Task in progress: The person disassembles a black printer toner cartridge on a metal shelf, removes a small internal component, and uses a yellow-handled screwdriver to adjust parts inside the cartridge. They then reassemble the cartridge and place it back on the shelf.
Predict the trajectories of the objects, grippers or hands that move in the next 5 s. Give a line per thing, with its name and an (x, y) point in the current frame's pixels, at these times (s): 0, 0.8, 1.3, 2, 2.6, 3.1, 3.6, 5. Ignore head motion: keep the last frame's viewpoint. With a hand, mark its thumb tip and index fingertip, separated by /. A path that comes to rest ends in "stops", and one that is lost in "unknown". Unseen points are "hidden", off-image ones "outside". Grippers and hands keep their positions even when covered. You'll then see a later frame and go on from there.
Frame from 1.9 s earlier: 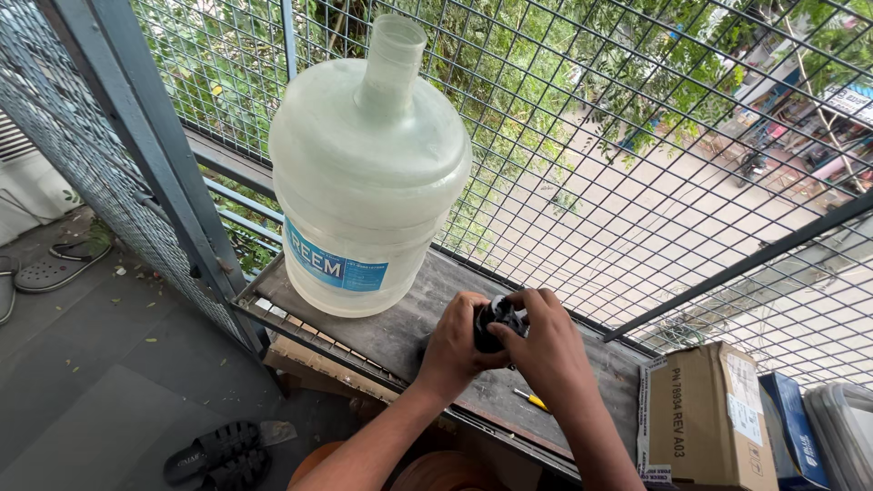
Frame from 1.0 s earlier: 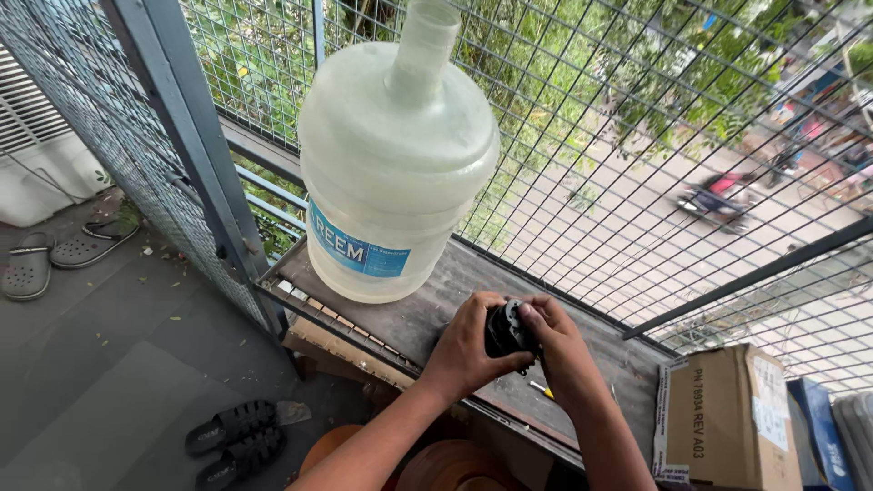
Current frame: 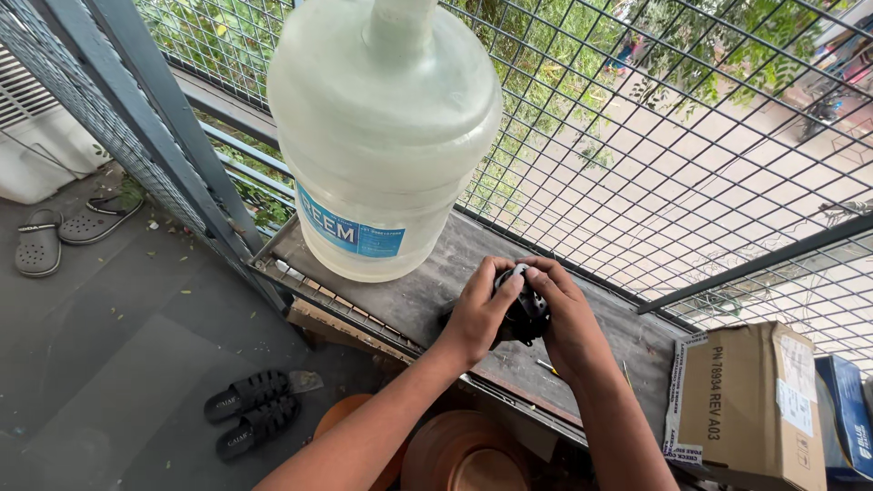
black toner cartridge: (516, 314) (509, 312) (506, 316) (495, 315) (500, 314) (508, 313) (514, 312) (498, 311)
small black cartridge end cap: (520, 280) (517, 298) (518, 302) (516, 292) (518, 297) (522, 294) (524, 299) (506, 287)
left hand: (514, 281)/(514, 274) (502, 267)/(508, 279) (506, 269)/(514, 283) (500, 272)/(512, 275) (524, 350)/(503, 273) (534, 346)/(504, 273) (526, 334)/(508, 277) (506, 326)/(495, 267)
right hand: (534, 270)/(521, 262) (503, 328)/(514, 267) (492, 327)/(519, 273) (499, 318)/(520, 263) (505, 321)/(535, 265) (517, 324)/(543, 284) (501, 328)/(531, 267) (500, 307)/(498, 265)

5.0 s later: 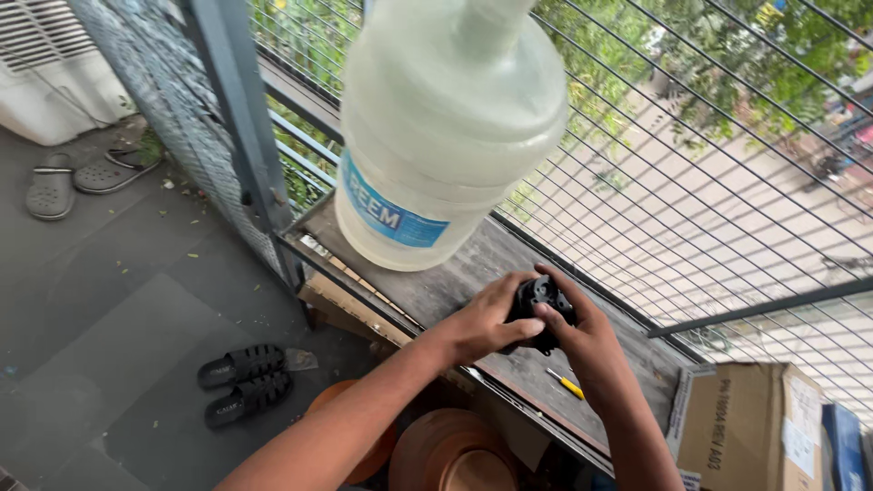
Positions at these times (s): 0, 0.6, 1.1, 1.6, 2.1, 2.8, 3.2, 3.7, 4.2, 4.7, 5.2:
black toner cartridge: (532, 314) (529, 318) (512, 320) (520, 305) (525, 308) (521, 318) (503, 323) (507, 314) (524, 311) (550, 301) (569, 306)
small black cartridge end cap: (543, 292) (538, 296) (534, 329) (559, 318) (569, 316) (564, 328) (532, 334) (512, 303) (528, 308) (554, 294) (574, 288)
left hand: (539, 328)/(532, 272) (538, 319)/(541, 281) (549, 338)/(538, 309) (563, 325)/(551, 300) (574, 334)/(565, 299) (563, 349)/(551, 311) (532, 353)/(528, 319) (515, 322)/(521, 288) (537, 321)/(540, 289) (566, 334)/(575, 270) (578, 338)/(596, 262)
right hand: (537, 309)/(538, 270) (556, 290)/(534, 281) (554, 315)/(532, 302) (579, 302)/(558, 296) (588, 293)/(566, 294) (589, 311)/(560, 309) (556, 320)/(529, 312) (535, 298)/(514, 293) (551, 295)/(535, 298) (589, 299)/(568, 282) (617, 440)/(621, 428)

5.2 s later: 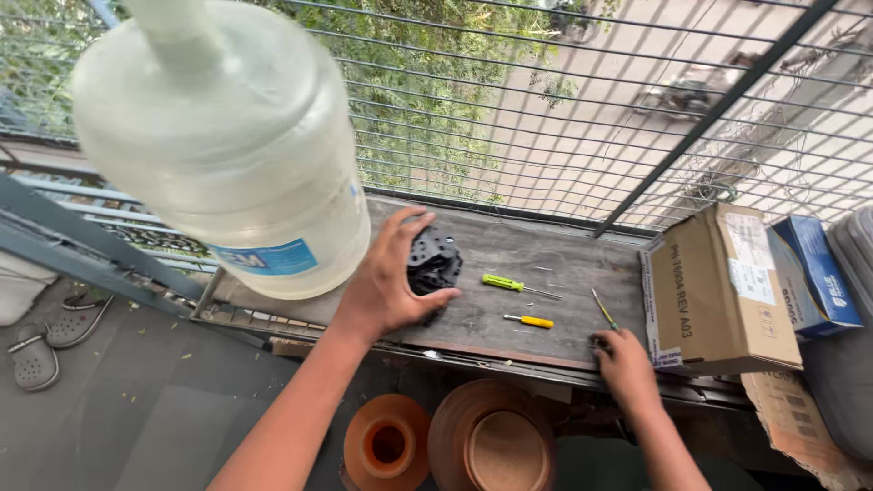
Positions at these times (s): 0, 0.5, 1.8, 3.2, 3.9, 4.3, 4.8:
black toner cartridge: (431, 270) (470, 285) (408, 323) (401, 329) (397, 330) (399, 329) (409, 324)
small black cartridge end cap: (427, 250) (467, 274) (410, 331) (402, 335) (396, 325) (398, 319) (404, 314)
small metal screw: (595, 345) (602, 346) (464, 324) hidden hidden hidden (467, 303)
left hand: (459, 295)/(431, 215) (498, 308)/(467, 241) (455, 357)/(403, 297) (418, 363)/(408, 308) (414, 358)/(400, 296) (409, 352)/(399, 290) (416, 351)/(412, 281)
right hand: (596, 351)/(596, 337) (586, 342)/(590, 339) (471, 330)/(476, 323) (426, 350)/(439, 344) (423, 338)/(436, 331) (449, 307)/(453, 312) (481, 293)/(486, 294)

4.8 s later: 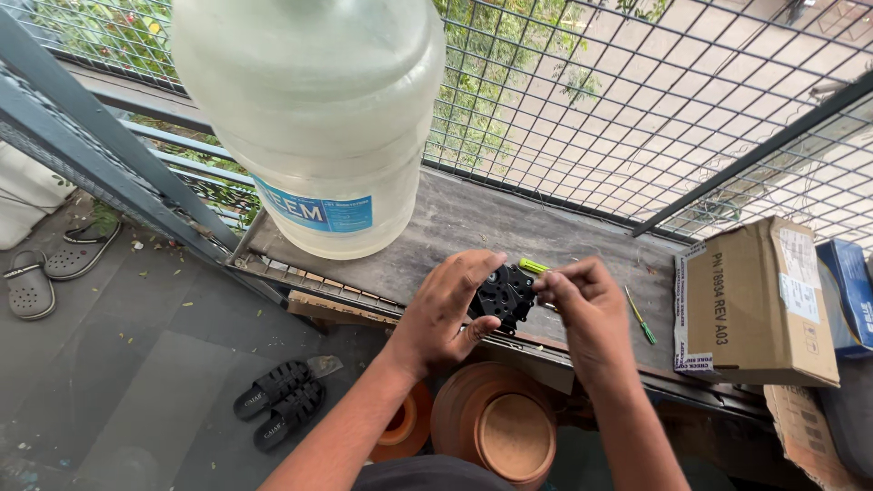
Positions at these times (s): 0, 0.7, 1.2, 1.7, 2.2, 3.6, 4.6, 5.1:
black toner cartridge: (496, 297) (498, 292) (496, 289) (500, 291) (502, 287) (498, 299) (518, 307) (518, 296)
small black cartridge end cap: (492, 286) (491, 284) (489, 281) (495, 282) (496, 277) (500, 288) (539, 309) (514, 289)
left hand: (503, 324)/(502, 255) (515, 328)/(499, 255) (513, 323)/(494, 252) (513, 321)/(501, 245) (514, 321)/(505, 235) (514, 336)/(518, 240) (552, 355)/(558, 271) (538, 338)/(531, 252)
right hand: (554, 276)/(557, 277) (551, 272)/(558, 274) (550, 266)/(555, 269) (554, 264)/(553, 265) (547, 264)/(545, 262) (519, 301)/(527, 302) (548, 316)/(559, 292) (577, 293)/(566, 281)

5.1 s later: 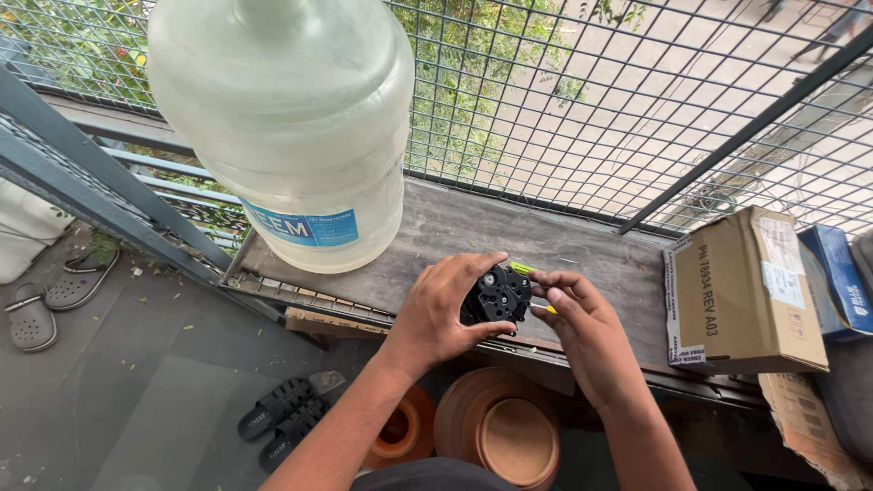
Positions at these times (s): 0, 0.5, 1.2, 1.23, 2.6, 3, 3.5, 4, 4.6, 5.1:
black toner cartridge: (494, 297) (480, 281) (444, 242) (444, 240) (536, 318) (540, 341) (540, 353) (532, 349) (554, 306) (541, 236)
small black cartridge end cap: (490, 291) (472, 273) (436, 195) (437, 193) (513, 232) (506, 254) (506, 268) (501, 269) (453, 304) (454, 281)
left hand: (516, 337)/(504, 253) (500, 312)/(479, 239) (442, 215)/(446, 163) (441, 211)/(441, 162) (485, 236)/(503, 216) (483, 256)/(505, 230) (487, 270)/(503, 245) (483, 271)/(500, 248) (441, 285)/(467, 285) (449, 257)/(465, 253)
right hand: (554, 291)/(543, 280) (504, 303)/(497, 251) (427, 232)/(462, 170) (427, 230)/(459, 167) (513, 348)/(580, 224) (522, 372)/(589, 235) (519, 386)/(591, 256) (513, 380)/(580, 247) (507, 331)/(463, 281) (493, 292)/(440, 254)

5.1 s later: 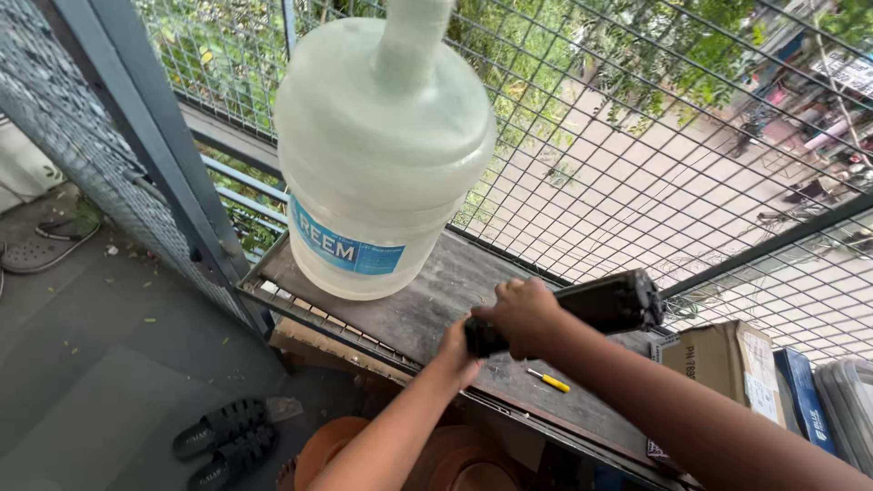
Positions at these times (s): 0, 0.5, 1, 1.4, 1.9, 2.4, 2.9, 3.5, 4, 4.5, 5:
black toner cartridge: (566, 314) (499, 329) (505, 326) (501, 329) (528, 334) (547, 343) (558, 344) (569, 346) (570, 350) (571, 338) (576, 341)
small black cartridge end cap: (469, 337) (479, 295) (481, 289) (478, 287) (515, 273) (461, 300) (441, 304) (438, 332) (438, 332) (438, 332) hidden
left hand: (469, 313)/(485, 312) (491, 306)/(484, 278) (485, 294)/(478, 270) (463, 281)/(479, 269) (488, 263)/(517, 251) (439, 286)/(463, 286) (441, 308)/(442, 302) (455, 355)/(450, 305) (611, 358)/(602, 304) (609, 347)/(595, 302) (608, 359)/(594, 296)
right hand: (519, 356)/(475, 309) (500, 355)/(514, 301) (502, 356)/(517, 301) (501, 358)/(518, 304) (514, 356)/(556, 312) (535, 355)/(579, 313) (548, 357)/(589, 323) (564, 359)/(596, 322) (562, 376)/(566, 350) (443, 391)/(462, 347) (446, 374)/(456, 356)

